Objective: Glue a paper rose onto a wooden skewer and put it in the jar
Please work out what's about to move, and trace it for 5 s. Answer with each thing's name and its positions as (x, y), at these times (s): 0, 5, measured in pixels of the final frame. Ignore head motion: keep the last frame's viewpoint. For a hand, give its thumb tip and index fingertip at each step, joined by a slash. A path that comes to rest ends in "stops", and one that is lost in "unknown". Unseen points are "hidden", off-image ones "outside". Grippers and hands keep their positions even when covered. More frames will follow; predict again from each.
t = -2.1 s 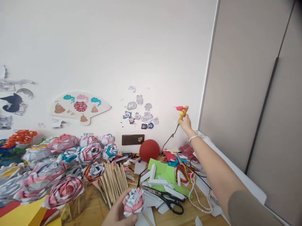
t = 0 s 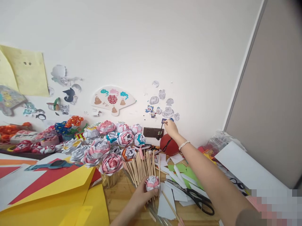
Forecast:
black power plug with cord: (163, 124) (151, 130)
right hand: (162, 124)/(163, 124) (201, 152)/(204, 151)

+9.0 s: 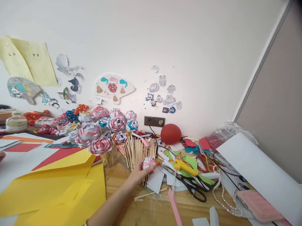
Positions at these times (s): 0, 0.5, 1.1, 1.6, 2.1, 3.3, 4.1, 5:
pink and white paper rose: (149, 163) (142, 158) (143, 157) (144, 159) (155, 171) (156, 185) (159, 173) (164, 175)
orange craft knife: hidden (154, 153) (163, 166) (163, 168) (185, 146) (190, 152) stops
left hand: (154, 165)/(150, 162) (147, 160)/(145, 155) (143, 160)/(148, 157) (143, 160)/(151, 161) (152, 174)/(156, 164) (151, 180)/(159, 179) (161, 182)/(163, 166) (165, 180)/(163, 162)

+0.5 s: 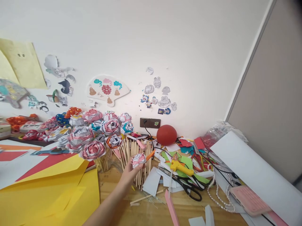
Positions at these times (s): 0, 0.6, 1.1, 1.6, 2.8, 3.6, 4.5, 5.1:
pink and white paper rose: (139, 161) (139, 160) (140, 162) (152, 174) (153, 188) (156, 176) (160, 177) (155, 178)
orange craft knife: (150, 155) (160, 168) (160, 170) (181, 147) (186, 153) stops
left hand: (143, 163)/(141, 158) (139, 163)/(144, 160) (139, 164)/(147, 163) (148, 177)/(153, 166) (148, 183)/(156, 181) (158, 185)/(160, 168) (161, 183)/(159, 164) (161, 185)/(158, 171)

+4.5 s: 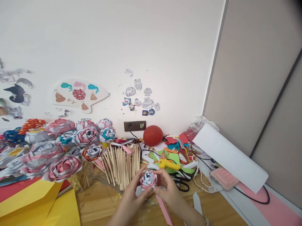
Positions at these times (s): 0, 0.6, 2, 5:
yellow hot glue gun: (168, 164) (168, 164) (159, 176) (156, 187)
pink and white paper rose: (149, 180) (143, 182) (127, 182) (142, 194)
left hand: (150, 185)/(147, 167) (150, 188)/(146, 174) (135, 183)/(127, 172) (143, 198)/(143, 183)
right hand: (153, 187)/(153, 175) (158, 179)/(155, 165) (160, 178)/(158, 187) (152, 191)/(151, 188)

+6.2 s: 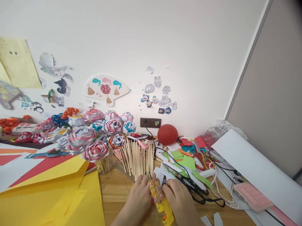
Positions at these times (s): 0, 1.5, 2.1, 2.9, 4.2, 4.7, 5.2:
left hand: (156, 190)/(158, 184) (159, 191)/(160, 182) (160, 192)/(161, 181) (160, 192)/(162, 181) (159, 192)/(160, 186) (159, 193)/(161, 184) (160, 195)/(160, 186)
right hand: (167, 189)/(163, 190) (163, 193)/(161, 193) (162, 195)/(160, 195) (162, 196)/(161, 196) (164, 192)/(164, 198) (164, 193)/(164, 202) (165, 193)/(167, 199)

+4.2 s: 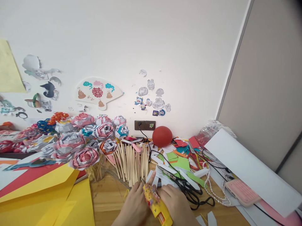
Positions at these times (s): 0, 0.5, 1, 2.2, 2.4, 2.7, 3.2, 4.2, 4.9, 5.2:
left hand: (154, 197)/(154, 190) (154, 198)/(156, 188) (155, 199)/(155, 191) (155, 198)/(154, 192) (155, 199)/(153, 194) (155, 199)/(154, 192) (155, 201)/(153, 194) (154, 198)/(155, 187) (157, 198)/(158, 185) (158, 201)/(159, 185)

